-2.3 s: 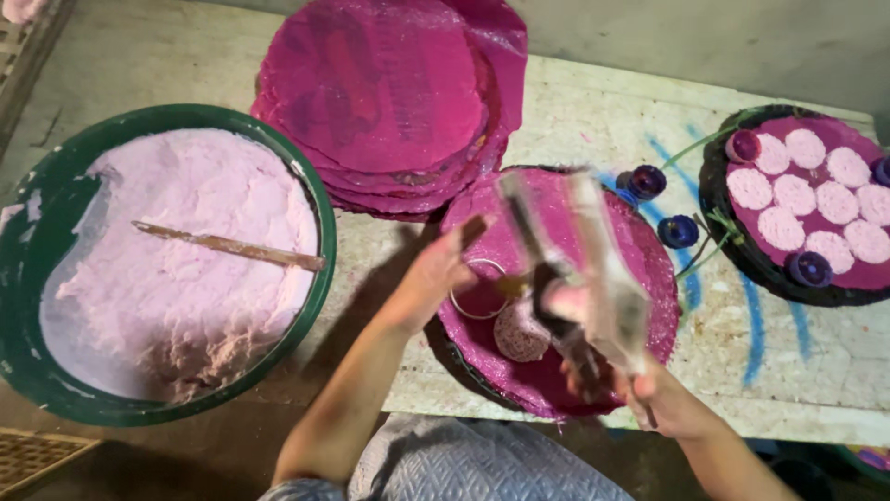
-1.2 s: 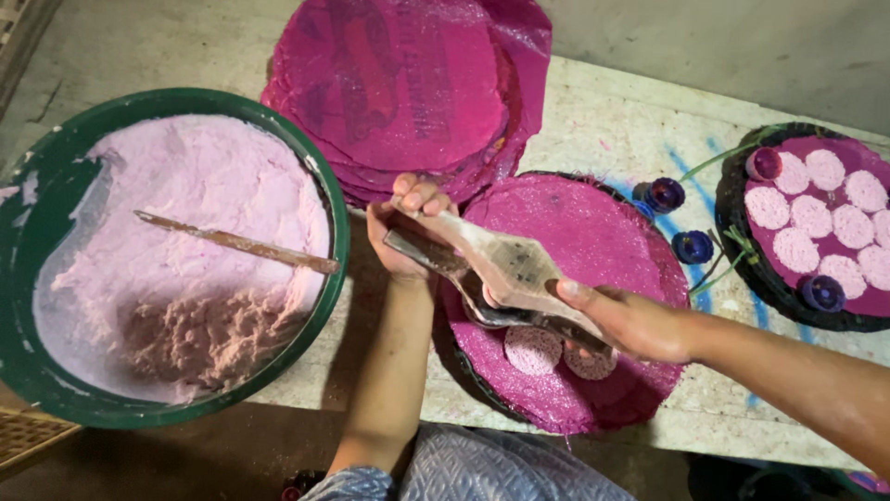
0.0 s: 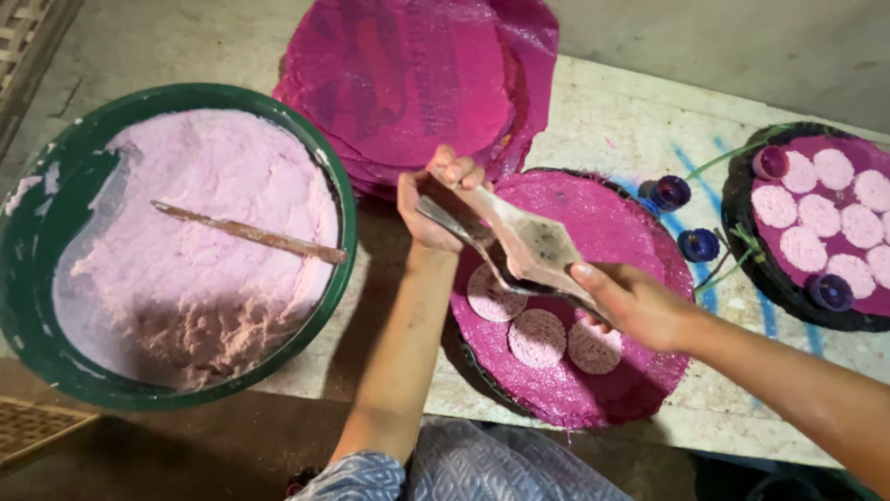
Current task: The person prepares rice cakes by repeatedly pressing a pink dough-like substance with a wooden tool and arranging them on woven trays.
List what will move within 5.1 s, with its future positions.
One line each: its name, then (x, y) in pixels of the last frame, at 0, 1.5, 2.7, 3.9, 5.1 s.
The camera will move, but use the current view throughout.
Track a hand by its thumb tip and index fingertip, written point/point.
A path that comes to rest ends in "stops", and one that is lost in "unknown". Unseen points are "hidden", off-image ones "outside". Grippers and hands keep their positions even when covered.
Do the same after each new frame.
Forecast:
wooden dough press with brass nozzle: (520, 256) (674, 276) (539, 200) (539, 208) (624, 451)
thin white ring mold: (496, 292) (512, 240) (556, 205) stops
left hand: (414, 176)/(439, 173) (523, 255)/(512, 175) (435, 126)/(454, 139) (441, 128)/(477, 136) (646, 442)/(660, 400)
right hand: (579, 269)/(570, 290) (738, 336)/(652, 314) (583, 208)/(593, 235) (591, 228)/(585, 248) outside/(770, 453)

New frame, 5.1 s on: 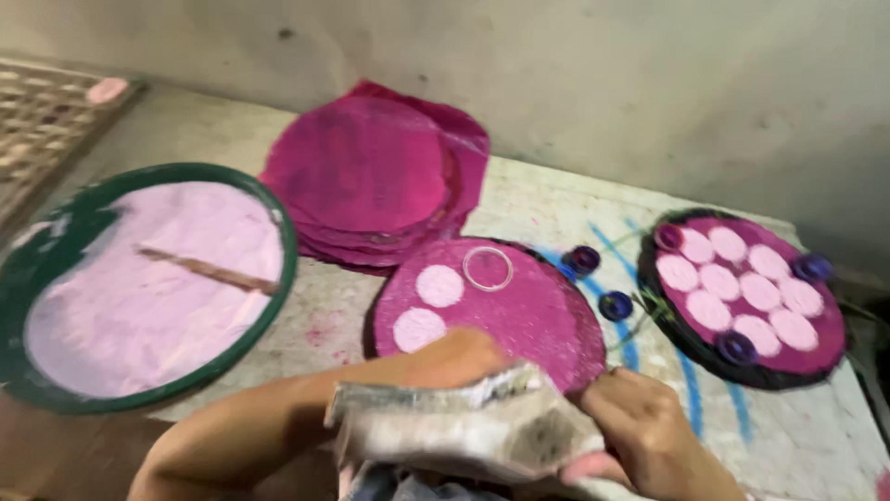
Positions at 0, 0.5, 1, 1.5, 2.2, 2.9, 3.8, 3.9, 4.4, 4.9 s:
wooden dough press with brass nozzle: (487, 424) (239, 451) (117, 267) outside outside (137, 278) (88, 251) (104, 249) (55, 223) (83, 215)
flat wooden spatula: (209, 270) (209, 270) (209, 270) (135, 248) (146, 337) hidden (125, 242) (130, 257) (114, 221) (183, 258)
left hand: (508, 419)/(525, 387) (239, 418)/(256, 402) (112, 302)/(145, 293) outside outside (148, 301)/(139, 259) (112, 256)/(99, 212) (133, 257)/(121, 216) (76, 239)/(29, 194) (93, 228)/(61, 188)
right hand: (573, 485)/(599, 416) (332, 460)/(365, 421) (193, 188)/(153, 154) (179, 255)/(164, 245) (138, 345)/(126, 351) (165, 294)/(155, 278) (141, 239)/(140, 233) (117, 248)/(121, 240) (107, 264)/(67, 217) (169, 284)/(169, 256)

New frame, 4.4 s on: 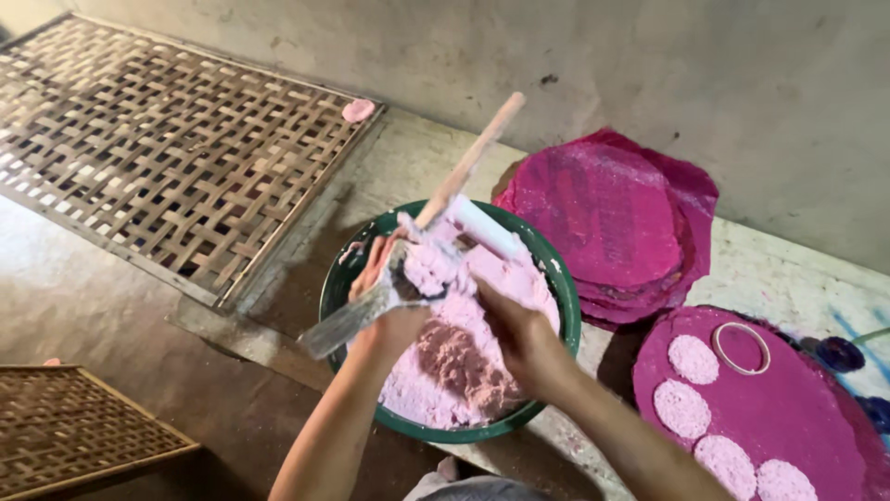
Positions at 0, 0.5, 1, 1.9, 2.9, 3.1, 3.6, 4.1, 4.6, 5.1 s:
wooden dough press with brass nozzle: (414, 262) (419, 252) (528, 314) outside outside outside outside (799, 455) (746, 412) (750, 413)
flat wooden spatula: (452, 264) (467, 297) (432, 302) stops
thin white ring mold: (741, 348) (741, 348) (741, 348) (741, 348) (741, 348) (658, 427) (682, 428) (691, 423) stops
round tray lined with magenta mesh: (758, 417) (758, 417) (758, 417) (770, 466) (730, 450) (750, 448) stops
left hand: (425, 278)/(404, 232) (420, 263)/(413, 226) (526, 378)/(540, 358) outside (646, 475)/(604, 406) (665, 464)/(661, 380) (710, 465)/(694, 371) (697, 349)/(730, 336) (636, 307)/(660, 304) (644, 315)/(665, 314)
right hand: (489, 322)/(470, 272) (499, 337)/(491, 306) (654, 314)/(591, 243) outside outside outside outside outside (821, 442)/(779, 457) (813, 438)/outside

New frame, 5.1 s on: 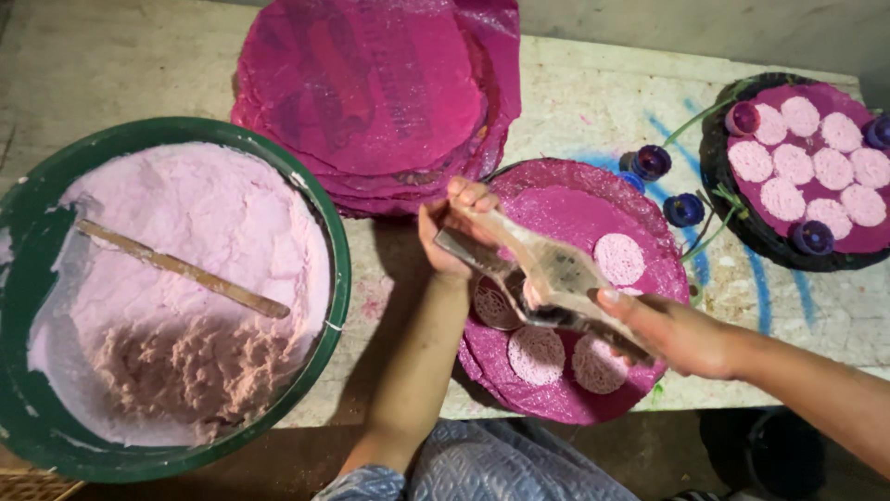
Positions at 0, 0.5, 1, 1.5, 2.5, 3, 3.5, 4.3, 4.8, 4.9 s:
wooden dough press with brass nozzle: (545, 281) (519, 273) (539, 269) (578, 284) (812, 369) (802, 371) (678, 337) (633, 286) (611, 290) (616, 292)
thin white ring mold: (499, 302) (499, 302) (499, 302) (499, 302) (588, 306) (575, 306) (587, 310) stops
left hand: (429, 203)/(451, 195) (404, 180)/(429, 182) (430, 173)/(448, 175) (484, 235)/(496, 198) (589, 321)/(607, 261) (576, 291)/(585, 285) (573, 207)/(674, 206) (534, 196)/(553, 207) (513, 188)/(537, 206) (523, 197)/(546, 211)
right hand: (598, 292)/(602, 344) (572, 297)/(567, 332) (593, 287)/(592, 329) (668, 342)/(599, 326) (881, 469)/(769, 381) (867, 470)/(766, 382) (714, 357)/(672, 389) (690, 301)/(697, 343) (664, 306)/(652, 349) (677, 308)/(670, 352)

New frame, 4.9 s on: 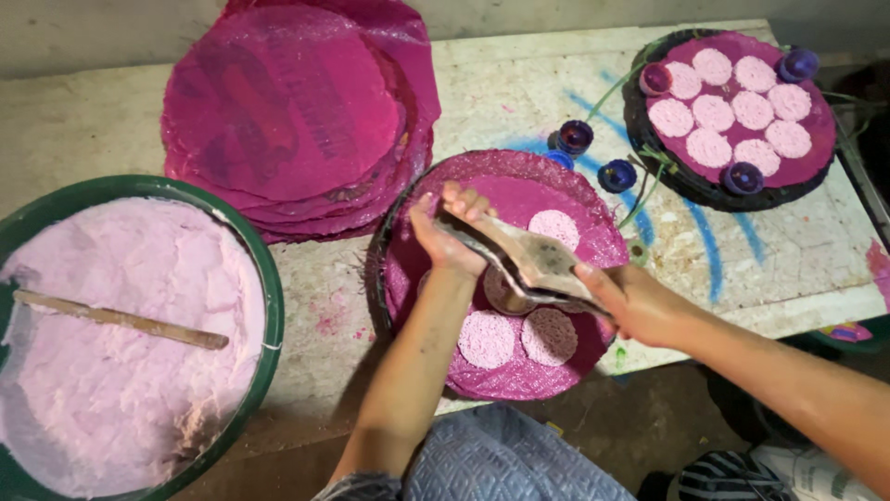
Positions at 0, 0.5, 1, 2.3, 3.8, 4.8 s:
wooden dough press with brass nozzle: (528, 264) (536, 251) (618, 256) outside outside outside
flat wooden spatula: (122, 319) (122, 319) (122, 319) (122, 319) (62, 345) hidden
thin white ring mold: (512, 288) (512, 288) (512, 290) (432, 251) stops
left hand: (427, 192)/(449, 201) (429, 178)/(452, 190) (502, 323)/(507, 240) outside outside (24, 397)/outside
right hand: (586, 268)/(594, 312) (583, 259)/(590, 282) (682, 323)/(622, 310) outside (38, 350)/(38, 355) (72, 372)/(55, 357)

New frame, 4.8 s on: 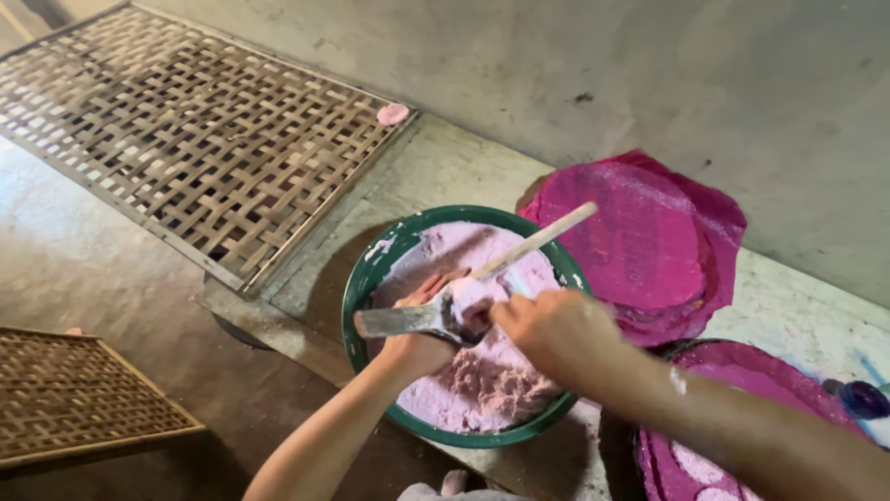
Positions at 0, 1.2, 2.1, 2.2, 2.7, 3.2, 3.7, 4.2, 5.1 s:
wooden dough press with brass nozzle: (459, 306) (454, 294) (400, 271) (422, 267) (439, 255) (530, 306) outside outside outside
flat wooden spatula: hidden hidden (483, 277) (465, 270) (486, 295) (467, 305) stops
round tray lined with magenta mesh: (751, 438) (751, 438) (751, 438) (751, 438) (751, 438) (751, 438) (751, 438) (751, 438) (781, 482)
left hand: (477, 324)/(476, 283) (470, 293)/(464, 257) (436, 273)/(415, 244) (442, 270)/(421, 239) (450, 269)/(437, 227) (516, 360)/(530, 340) outside/(715, 482) outside (699, 432)/(707, 398)
right hand: (531, 332)/(517, 315) (512, 318)/(488, 289) (562, 328)/(539, 298) (503, 311)/(487, 270) (513, 331)/(506, 300) (634, 316)/(622, 248) outside outside outside

